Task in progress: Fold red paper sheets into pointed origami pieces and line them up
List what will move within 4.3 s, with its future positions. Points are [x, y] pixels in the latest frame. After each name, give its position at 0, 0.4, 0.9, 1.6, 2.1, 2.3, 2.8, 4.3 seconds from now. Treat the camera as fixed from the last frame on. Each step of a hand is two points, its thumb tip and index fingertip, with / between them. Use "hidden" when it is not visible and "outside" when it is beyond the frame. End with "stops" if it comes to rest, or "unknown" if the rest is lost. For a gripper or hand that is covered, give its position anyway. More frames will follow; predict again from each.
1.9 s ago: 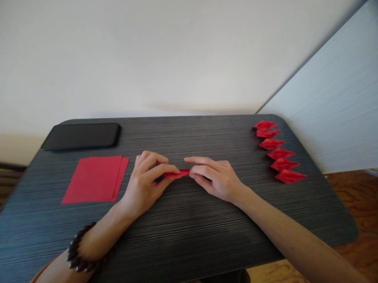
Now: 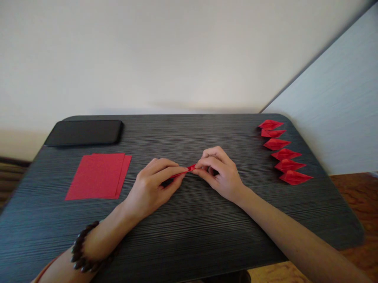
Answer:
partly folded red origami paper: [189, 169] [189, 171] [190, 172] [181, 180] [183, 176] [183, 172] [180, 183] [177, 181]
left hand: [182, 176]/[188, 171] [184, 178]/[188, 174] [182, 177]/[187, 173] [185, 178]/[187, 181] [187, 177]/[188, 173] [186, 177]/[182, 164] [188, 180]/[190, 176] [187, 178]/[188, 183]
right hand: [197, 172]/[195, 168] [197, 174]/[194, 172] [195, 175]/[191, 172] [194, 183]/[191, 178] [193, 182]/[193, 179] [195, 174]/[195, 174] [195, 178]/[193, 174] [193, 182]/[192, 184]

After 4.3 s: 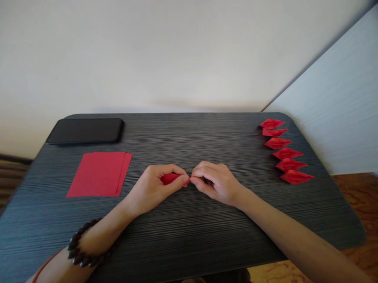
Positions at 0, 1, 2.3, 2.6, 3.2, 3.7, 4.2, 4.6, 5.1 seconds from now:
partly folded red origami paper: [177, 180] [180, 163] [190, 173] [190, 173] [192, 172] [198, 170] [198, 169] [197, 169] [193, 161]
left hand: [188, 177]/[189, 182] [185, 171]/[182, 162] [182, 175]/[178, 170] [182, 174]/[180, 170] [181, 171]/[178, 167] [178, 172]/[181, 171] [172, 179]/[184, 175] [172, 174]/[182, 173] [175, 169]/[179, 165]
right hand: [193, 181]/[193, 183] [205, 166]/[202, 169] [196, 179]/[188, 175] [196, 178]/[188, 175] [196, 177]/[190, 174] [197, 175]/[193, 166] [198, 174]/[194, 161] [199, 174]/[194, 160] [202, 168]/[198, 161]

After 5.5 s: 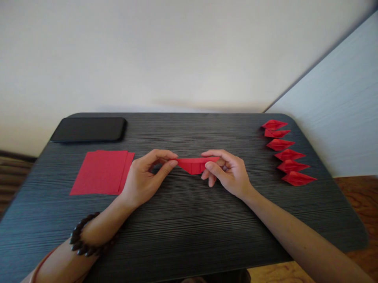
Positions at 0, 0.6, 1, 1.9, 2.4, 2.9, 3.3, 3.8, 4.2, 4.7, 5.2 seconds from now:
partly folded red origami paper: [195, 165] [192, 167] [190, 160] [189, 173] [192, 170] [190, 173] [187, 174] [185, 178] [186, 178] [185, 177] [187, 171]
left hand: [175, 163]/[175, 157] [175, 161]/[171, 151] [183, 158]/[185, 154] [189, 170]/[192, 153] [193, 176]/[196, 157] [185, 174]/[193, 157] [183, 171]/[190, 161] [181, 173]/[186, 166] [179, 174]/[186, 167] [180, 172]/[186, 164] [186, 166]/[190, 156]
right hand: [206, 166]/[201, 157] [206, 165]/[197, 166] [202, 170]/[193, 159] [193, 179]/[196, 180] [193, 177]/[199, 180] [196, 173]/[200, 181] [195, 173]/[199, 181] [197, 174]/[201, 182] [197, 175]/[201, 184] [197, 175]/[202, 182] [199, 172]/[204, 180]

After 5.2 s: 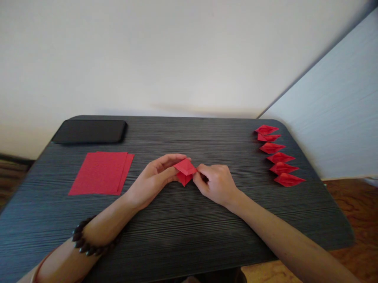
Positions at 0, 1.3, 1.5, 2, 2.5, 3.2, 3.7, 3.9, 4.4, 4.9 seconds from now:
left hand: [184, 167]/[187, 158] [182, 167]/[185, 158] [184, 168]/[186, 159] [188, 172]/[187, 163] [188, 173]/[187, 165] [186, 174]/[186, 172] [187, 173]/[185, 170] [188, 174]/[183, 166] [186, 170]/[187, 169] [188, 174]/[188, 169]
right hand: [196, 173]/[200, 181] [195, 175]/[188, 168] [191, 176]/[193, 171] [191, 177]/[193, 174] [191, 178]/[191, 176] [192, 178]/[192, 175] [194, 176]/[192, 178] [194, 176]/[192, 177] [196, 172]/[195, 175] [195, 167]/[194, 169]

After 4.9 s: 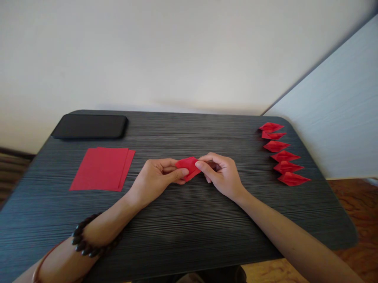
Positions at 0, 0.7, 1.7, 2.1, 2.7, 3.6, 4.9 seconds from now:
left hand: [189, 171]/[190, 167] [194, 181]/[191, 176] [183, 167]/[188, 160] [183, 179]/[189, 175] [181, 175]/[183, 172] [184, 170]/[180, 172] [182, 171]/[189, 165]
right hand: [197, 164]/[196, 166] [198, 164]/[197, 169] [199, 167]/[203, 177] [195, 176]/[195, 170] [196, 171]/[194, 171] [194, 168]/[198, 171] [197, 169]/[198, 167]

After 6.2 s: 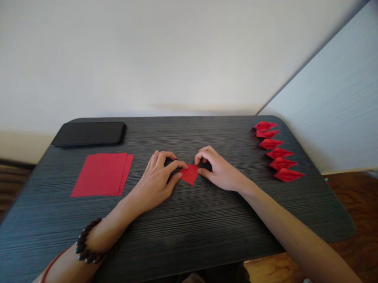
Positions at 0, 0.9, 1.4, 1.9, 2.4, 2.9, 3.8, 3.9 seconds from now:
partly folded red origami paper: [190, 174] [185, 171] [189, 172] [189, 173] [188, 171] [187, 167] [188, 178] [188, 178]
right hand: [200, 169]/[197, 166] [196, 171]/[196, 168] [197, 170]/[194, 167] [203, 171]/[194, 168] [204, 171]/[193, 167] [195, 169]/[189, 166] [192, 176]/[193, 173] [192, 177]/[195, 174]

